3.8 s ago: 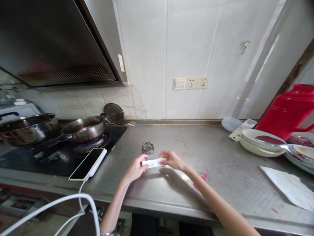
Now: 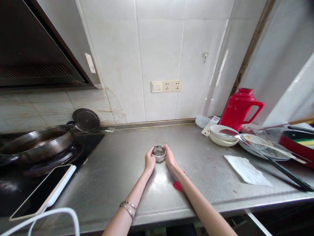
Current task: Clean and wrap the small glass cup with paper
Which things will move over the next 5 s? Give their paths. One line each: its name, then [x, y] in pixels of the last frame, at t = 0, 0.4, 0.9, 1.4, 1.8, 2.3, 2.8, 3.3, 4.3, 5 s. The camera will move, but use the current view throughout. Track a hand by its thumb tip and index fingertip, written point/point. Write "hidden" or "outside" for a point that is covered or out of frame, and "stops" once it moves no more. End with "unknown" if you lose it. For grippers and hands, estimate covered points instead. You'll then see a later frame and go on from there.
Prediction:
folded white paper tissue: [159, 159] [160, 161] [159, 159] [157, 145] [159, 143] [156, 143] [158, 144] [160, 139] [157, 150] [156, 148]
left hand: [154, 157]/[154, 146] [149, 156]/[149, 143] [152, 143]/[154, 139] [157, 148]/[158, 149] [158, 148]/[157, 146] [156, 144]/[157, 142] [156, 146]/[155, 140] [156, 147]/[153, 141] [163, 160]/[156, 147] [159, 155]/[155, 142]

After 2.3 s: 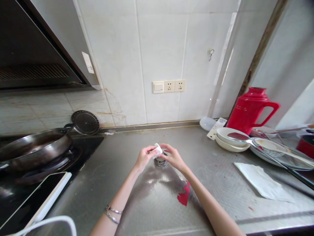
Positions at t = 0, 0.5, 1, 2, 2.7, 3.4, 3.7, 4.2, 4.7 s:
small faceted glass cup: [161, 161] [161, 161] [161, 161] [159, 159] [157, 156] [156, 154] [158, 155] [158, 155] [155, 153]
folded white paper tissue: [158, 149] [160, 150] [162, 144] [159, 157] [158, 155] [156, 154] [157, 154] [157, 156] [156, 151]
left hand: [158, 151]/[159, 149] [157, 152]/[157, 146] [157, 153]/[154, 146] [166, 168]/[158, 152] [161, 162]/[157, 148] [158, 160]/[155, 146] [159, 162]/[156, 147] [163, 165]/[157, 147] [155, 154]/[158, 147]
right hand: [159, 155]/[158, 146] [162, 153]/[161, 152] [163, 148]/[161, 149] [164, 160]/[159, 160] [167, 159]/[158, 156] [164, 169]/[155, 160] [162, 170]/[155, 168] [167, 168]/[157, 165] [163, 166]/[155, 159]

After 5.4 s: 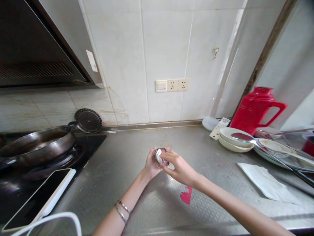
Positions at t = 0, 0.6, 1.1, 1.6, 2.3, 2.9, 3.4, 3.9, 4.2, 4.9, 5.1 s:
right hand: [163, 165]/[162, 167] [159, 156]/[160, 162] [166, 159]/[161, 161] [168, 165]/[165, 169] [169, 156]/[162, 160] [170, 169]/[160, 165] [169, 174]/[152, 162] [170, 170]/[165, 170] [166, 176]/[155, 170] [174, 162]/[162, 163] [173, 164]/[164, 162]

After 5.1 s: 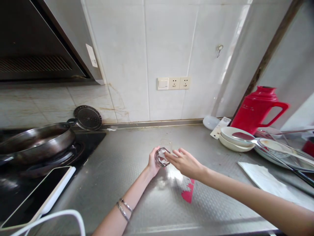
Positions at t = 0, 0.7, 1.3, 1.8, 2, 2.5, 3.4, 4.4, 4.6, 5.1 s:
left hand: [160, 147]/[166, 150] [155, 148]/[162, 150] [155, 147]/[163, 149] [161, 148]/[168, 153] [165, 152]/[171, 159] [162, 149]/[170, 156] [159, 148]/[165, 151] [154, 145]/[160, 146] [159, 147]/[167, 150] unknown
right hand: [175, 163]/[166, 161] [160, 170]/[155, 165] [165, 175]/[158, 169] [173, 165]/[163, 161] [174, 167]/[162, 163] [174, 162]/[170, 163] [172, 174]/[168, 173] [171, 172]/[164, 161] [175, 158]/[165, 160] [176, 167]/[172, 167]

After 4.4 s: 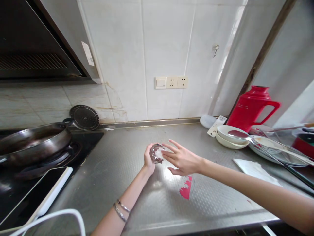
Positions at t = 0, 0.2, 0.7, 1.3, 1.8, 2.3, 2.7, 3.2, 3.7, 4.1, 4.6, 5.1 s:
small faceted glass cup: [157, 153] [162, 157] [161, 157] [161, 157] [162, 158] [158, 154] [158, 156] [160, 162] [162, 167] [160, 160] [157, 155] [155, 154]
folded white paper tissue: [159, 154] [161, 154] [164, 160] [161, 157] [163, 157] [158, 156] [160, 156] [163, 151] [161, 155] [160, 158] [158, 157] [166, 134]
left hand: [153, 144]/[158, 144] [158, 146]/[165, 149] unknown
right hand: [169, 170]/[163, 159] [174, 156]/[164, 159] [174, 165]/[170, 166] [170, 177]/[163, 173] [171, 160]/[166, 161] [168, 169]/[161, 168] [161, 159]/[159, 160] [173, 156]/[165, 156] unknown

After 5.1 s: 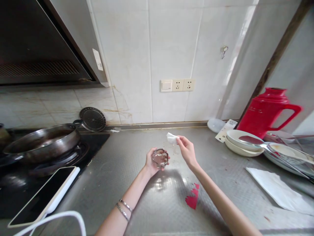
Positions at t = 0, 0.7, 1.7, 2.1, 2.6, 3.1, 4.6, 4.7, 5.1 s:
small faceted glass cup: [160, 158] [163, 163] [157, 157] [158, 158] [162, 161] [166, 164] hidden hidden [160, 154]
folded white paper tissue: [172, 138] [158, 150] [164, 152] [166, 159] [159, 160] [163, 151] [174, 138] [176, 141] [170, 153]
left hand: [158, 148]/[166, 152] [158, 149]/[169, 161] [151, 149]/[159, 152] [153, 152]/[160, 153] unknown
right hand: [177, 138]/[173, 139] [167, 156]/[158, 154] [173, 161]/[162, 157] [175, 173]/[161, 165] [169, 174]/[155, 167] [172, 159]/[161, 154] [179, 144]/[175, 141] [180, 144]/[177, 144] [169, 154]/[170, 156]

